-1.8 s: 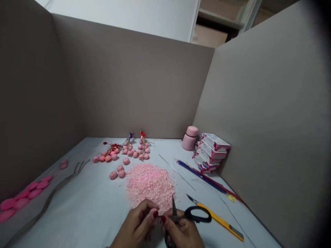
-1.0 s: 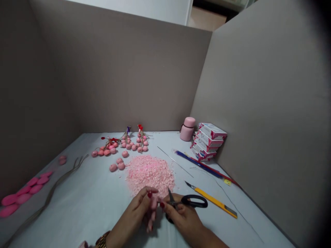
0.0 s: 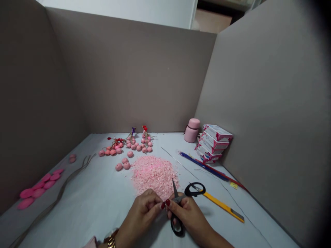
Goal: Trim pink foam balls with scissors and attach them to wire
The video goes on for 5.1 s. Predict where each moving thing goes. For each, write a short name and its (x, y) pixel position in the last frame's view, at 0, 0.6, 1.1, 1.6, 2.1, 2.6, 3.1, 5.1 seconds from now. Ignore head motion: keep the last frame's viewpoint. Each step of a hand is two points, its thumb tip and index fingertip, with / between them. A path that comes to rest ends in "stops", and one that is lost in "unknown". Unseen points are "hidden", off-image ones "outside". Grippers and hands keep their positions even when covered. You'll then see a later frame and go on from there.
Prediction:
black-handled scissors: (178, 199) (183, 190) (194, 188) (205, 211) stops
pink foam ball: (158, 205) (147, 185) (155, 194) (169, 222) (169, 230) (157, 209) hidden hidden
thin bent wire: (241, 209) (241, 209) (241, 209) (241, 209) (234, 205) (226, 200) (218, 195) hidden
left hand: (164, 203)/(164, 212) (151, 189)/(151, 186) (158, 197)/(159, 191) (174, 232)/(172, 225) (173, 238)/(169, 240) (162, 208)/(162, 212) (175, 228)/(174, 228) unknown
right hand: (165, 199)/(168, 213) (173, 186)/(174, 201) (184, 184)/(186, 196) (204, 216)/(207, 215) (219, 191)/(219, 194) (204, 167)/(204, 166) (232, 153)/(231, 155) unknown

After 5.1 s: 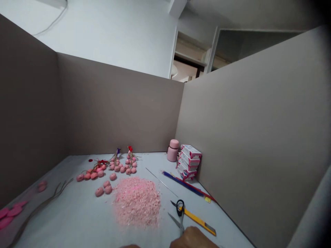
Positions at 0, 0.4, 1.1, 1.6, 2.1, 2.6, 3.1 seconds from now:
pink foam ball: hidden hidden (133, 236) (129, 224) (131, 223) (135, 227) (139, 234)
thin bent wire: hidden outside (192, 226) (181, 218) (182, 220) (181, 226) hidden

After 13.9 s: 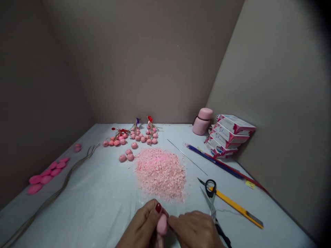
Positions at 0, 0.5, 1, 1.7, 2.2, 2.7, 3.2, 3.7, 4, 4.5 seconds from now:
pink foam ball: (162, 224) (162, 225) (165, 219) (163, 222) (163, 215) (164, 212) (163, 212) (163, 213) (161, 210) (149, 197)
thin bent wire: (217, 211) (217, 209) (217, 206) (216, 209) (219, 217) (219, 214) (218, 220) (219, 217) (219, 213) (222, 212)
left hand: (161, 200)/(164, 225) (164, 202)/(166, 234) (167, 205)/(163, 227) (167, 205)/(161, 230) (170, 222)/(169, 213) (170, 224)/(168, 205) (168, 217)/(167, 203) (170, 218)/(168, 217) (166, 207)/(168, 215) (157, 199)/(156, 193)
right hand: (178, 220)/(174, 233) (179, 222)/(172, 230) (181, 219)/(171, 224) (181, 224)/(170, 225) (179, 213)/(176, 228) (177, 210)/(173, 225) (178, 215)/(170, 225) (180, 215)/(172, 227) (179, 218)/(167, 222) (186, 209)/(177, 212)

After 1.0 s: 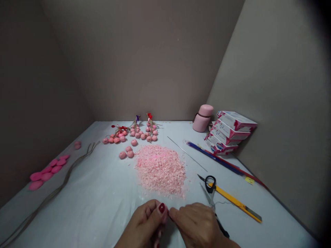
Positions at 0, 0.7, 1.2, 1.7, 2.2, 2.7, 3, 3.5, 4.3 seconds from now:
pink foam ball: (165, 215) (163, 218) (163, 211) (164, 208) (163, 208) (163, 208) (161, 206) (149, 194) (155, 203)
thin bent wire: (217, 203) (216, 205) (219, 213) (219, 210) (218, 215) (219, 213) (219, 209) (222, 208) (223, 212)
left hand: (167, 201)/(163, 223) (167, 201)/(161, 226) (170, 218)/(169, 209) (170, 220)/(168, 201) (168, 213)/(167, 199) (170, 213)/(169, 213) (166, 203)/(168, 211) (157, 195)/(156, 190) (158, 207)/(158, 203)
right hand: (181, 215)/(172, 219) (181, 220)/(170, 220) (179, 209)/(176, 224) (177, 206)/(173, 221) (178, 211)/(170, 220) (180, 211)/(172, 223) (179, 214)/(167, 218) (186, 205)/(177, 208) (183, 214)/(174, 215)

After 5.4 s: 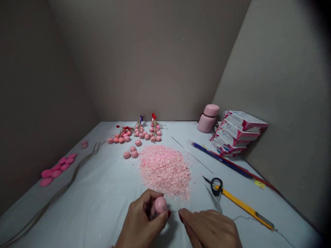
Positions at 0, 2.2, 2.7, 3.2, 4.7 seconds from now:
pink foam ball: (160, 205) (163, 212) (165, 214) (168, 211) (166, 220)
thin bent wire: (234, 218) (227, 217) (225, 213) (228, 216) (226, 213)
left hand: (167, 211)/(164, 206) (159, 210)/(163, 218) (172, 212)/(166, 232) (167, 216)/(171, 208) (167, 200)/(167, 226)
right hand: (190, 216)/(179, 215) (183, 216)/(175, 222) (186, 214)/(181, 228) (188, 212)/(181, 224) (186, 216)/(176, 221)

